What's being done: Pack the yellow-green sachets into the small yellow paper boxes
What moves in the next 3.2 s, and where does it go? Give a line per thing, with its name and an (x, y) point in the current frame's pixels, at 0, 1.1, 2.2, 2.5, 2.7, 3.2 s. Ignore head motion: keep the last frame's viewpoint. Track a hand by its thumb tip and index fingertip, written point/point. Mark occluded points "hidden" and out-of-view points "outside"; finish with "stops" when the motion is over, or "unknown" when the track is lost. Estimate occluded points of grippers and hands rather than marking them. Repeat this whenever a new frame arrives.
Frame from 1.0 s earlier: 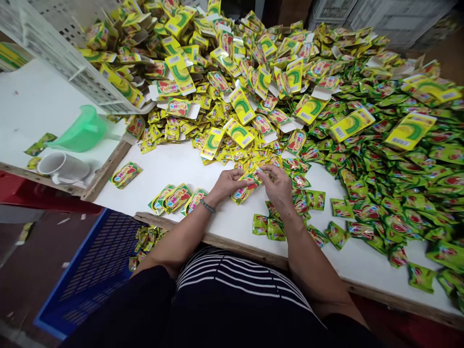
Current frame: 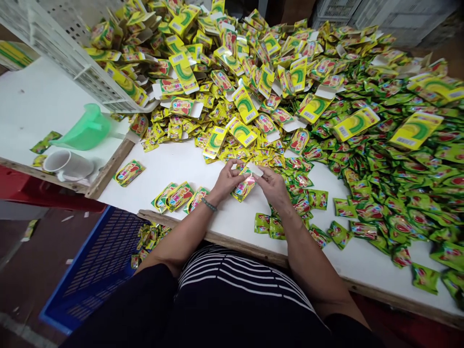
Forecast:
small yellow paper box: (244, 186) (241, 193) (210, 219) (210, 219) (210, 219) (179, 195)
small yellow paper box: (197, 200) (197, 200) (197, 200) (197, 200) (197, 200) (150, 197)
pair of small yellow paper boxes: (173, 197) (173, 197) (160, 188) (97, 249) hidden hidden
left hand: (254, 175)/(243, 166) (250, 178)/(245, 175) (173, 204)/(165, 189) (142, 213)/(127, 190) (189, 221)/(187, 190) (164, 196)/(159, 185)
right hand: (254, 174)/(251, 169) (254, 179)/(249, 177) (269, 174)/(268, 173) (261, 179)/(260, 179) (240, 200)/(237, 192) (184, 199)/(182, 187)

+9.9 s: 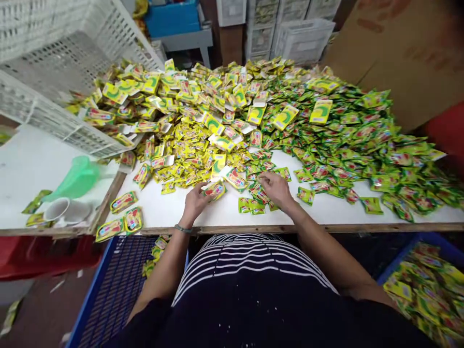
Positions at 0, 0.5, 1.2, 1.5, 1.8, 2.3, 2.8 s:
small yellow paper box: (214, 191) (197, 192) (209, 196) (218, 198) (225, 200) (223, 205) (223, 206)
small yellow paper box: (236, 180) (232, 188) (217, 203) hidden hidden hidden hidden
yellow sachet: hidden hidden hidden (243, 164) (237, 181) (232, 191) hidden
left hand: (214, 194)/(208, 184) (195, 195)/(190, 185) (208, 188)/(202, 189) (219, 188)/(214, 185) (229, 189)/(226, 188) (227, 193)/(225, 193) (226, 196)/(223, 197)
right hand: (259, 180)/(256, 179) (228, 187)/(233, 184) (230, 165)/(233, 169) (244, 162)/(248, 161) (243, 174)/(237, 175) (236, 188)/(235, 188) (240, 188)/(248, 187)

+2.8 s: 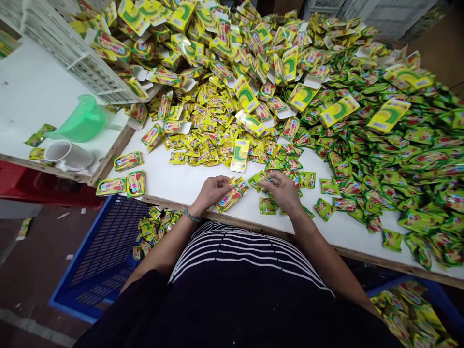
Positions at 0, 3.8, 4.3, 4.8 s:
small yellow paper box: (232, 195) (194, 220) (220, 195) (220, 195)
left hand: (239, 186)/(234, 185) (169, 226)/(177, 213) (121, 227)/(95, 226) (136, 183)/(106, 180)
right hand: (257, 182)/(264, 182) (177, 231)/(176, 219) unknown

